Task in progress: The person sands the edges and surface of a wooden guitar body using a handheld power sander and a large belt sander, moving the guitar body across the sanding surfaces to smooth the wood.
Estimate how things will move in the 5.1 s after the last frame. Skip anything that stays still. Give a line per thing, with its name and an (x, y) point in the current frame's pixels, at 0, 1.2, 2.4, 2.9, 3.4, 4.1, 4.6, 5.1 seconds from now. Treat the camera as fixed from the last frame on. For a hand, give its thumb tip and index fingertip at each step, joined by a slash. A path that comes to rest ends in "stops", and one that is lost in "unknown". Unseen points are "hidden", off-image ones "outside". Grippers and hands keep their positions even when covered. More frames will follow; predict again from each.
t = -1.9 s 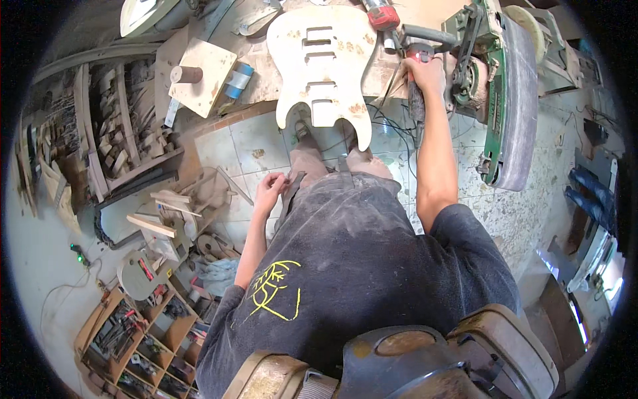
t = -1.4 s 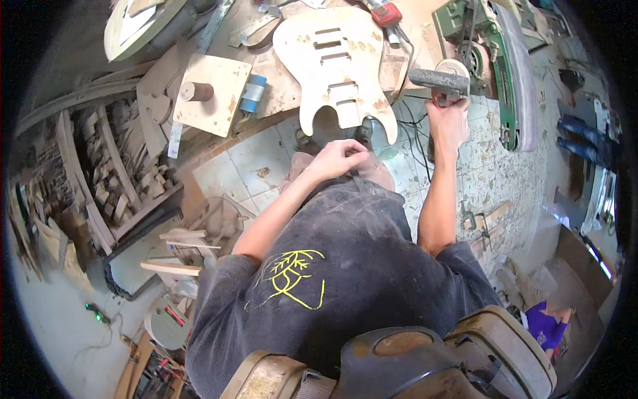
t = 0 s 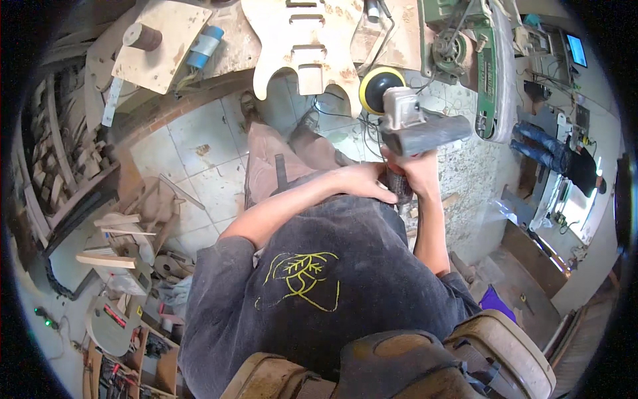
red handheld power sander with yellow disc: (404, 135) (368, 114) (366, 123) (365, 120) (364, 118) (364, 132) (363, 120) (364, 123)
left hand: (390, 196)/(388, 180) (272, 73)/(267, 73) stops
right hand: (388, 151)/(397, 132) (363, 133)/(378, 111) (364, 145)/(381, 126) (363, 138)/(380, 119) (363, 137)/(380, 120) (363, 149)/(382, 133) (361, 139)/(380, 124) (363, 145)/(383, 130)

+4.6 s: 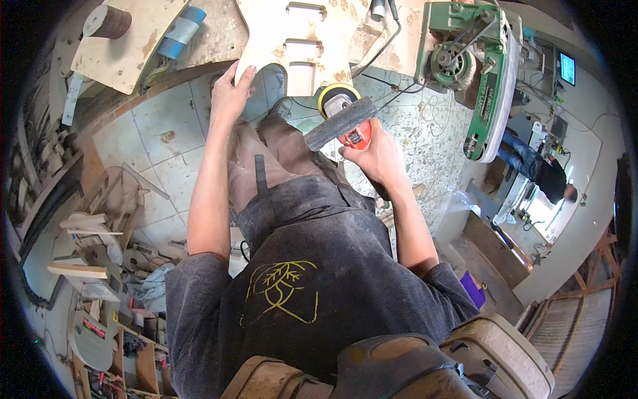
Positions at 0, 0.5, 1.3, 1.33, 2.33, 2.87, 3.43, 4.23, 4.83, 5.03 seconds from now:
right hand: (347, 149)/(368, 132) (349, 155)/(369, 138) (351, 147)/(370, 128) (351, 146)/(370, 127) (353, 141)/(370, 117) (354, 141)/(370, 115) (354, 144)/(370, 121) stops

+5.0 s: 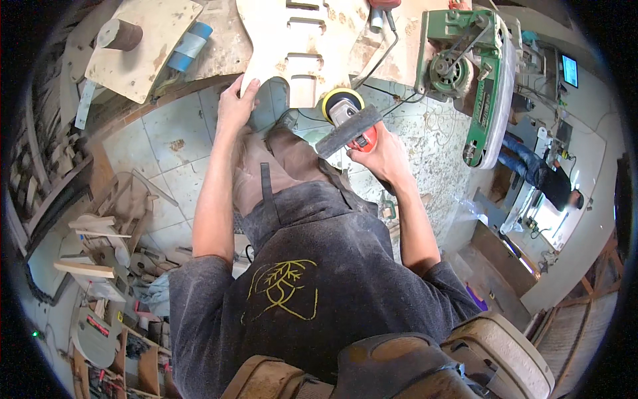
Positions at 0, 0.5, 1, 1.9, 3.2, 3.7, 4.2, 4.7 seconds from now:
red handheld power sander with yellow disc: (357, 134) (358, 135) (368, 168) (333, 153) (329, 149) (330, 149) (336, 158) (327, 151)
pale wooden guitar body: (304, 34) (307, 32) (308, 43) (314, 52) (312, 51) (313, 51) (311, 51) hidden
left hand: (256, 79)/(252, 76) (257, 78)/(254, 76) (273, 98)/(276, 106) (279, 60)/(281, 21) stops
right hand: (355, 153)/(371, 131) (355, 156)/(372, 136) (360, 191)/(375, 166) (317, 171)/(324, 152) (314, 168)/(317, 154) (317, 170)/(320, 154) (327, 176)/(326, 160) (319, 169)/(319, 155)

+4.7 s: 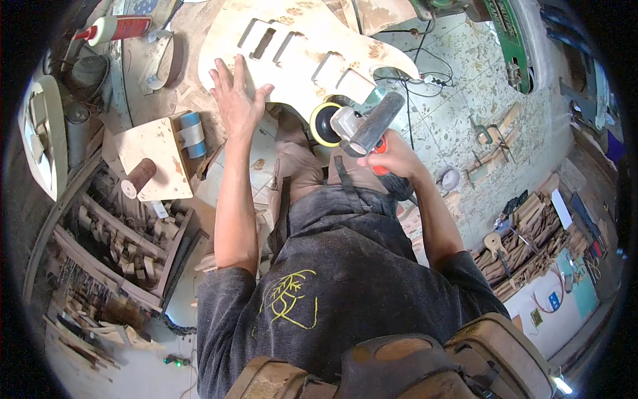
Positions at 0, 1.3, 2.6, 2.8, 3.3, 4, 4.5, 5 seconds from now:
red handheld power sander with yellow disc: (366, 138) (379, 142) (371, 136) (372, 135) (364, 134) (368, 137) (370, 135) (375, 140)
right hand: (364, 162)/(362, 143) (378, 165)/(370, 144) (373, 159)/(367, 140) (373, 162)/(368, 144) (366, 161)/(361, 132) (372, 165)/(364, 138) (373, 164)/(365, 138) (377, 167)/(371, 146)

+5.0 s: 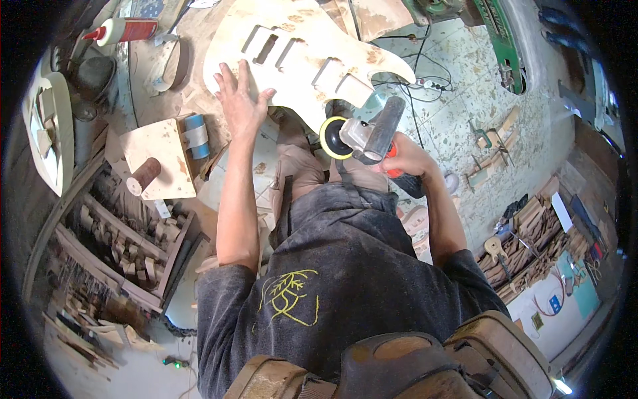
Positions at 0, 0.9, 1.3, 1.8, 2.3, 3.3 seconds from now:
red handheld power sander with yellow disc: (374, 143) (373, 132) (398, 149) (425, 129) (408, 104) (409, 109)
right hand: (375, 169)/(369, 149) (377, 159)/(371, 144) (404, 176)/(400, 162) (419, 150)/(426, 122) (411, 122)/(423, 99) (409, 127)/(420, 104)

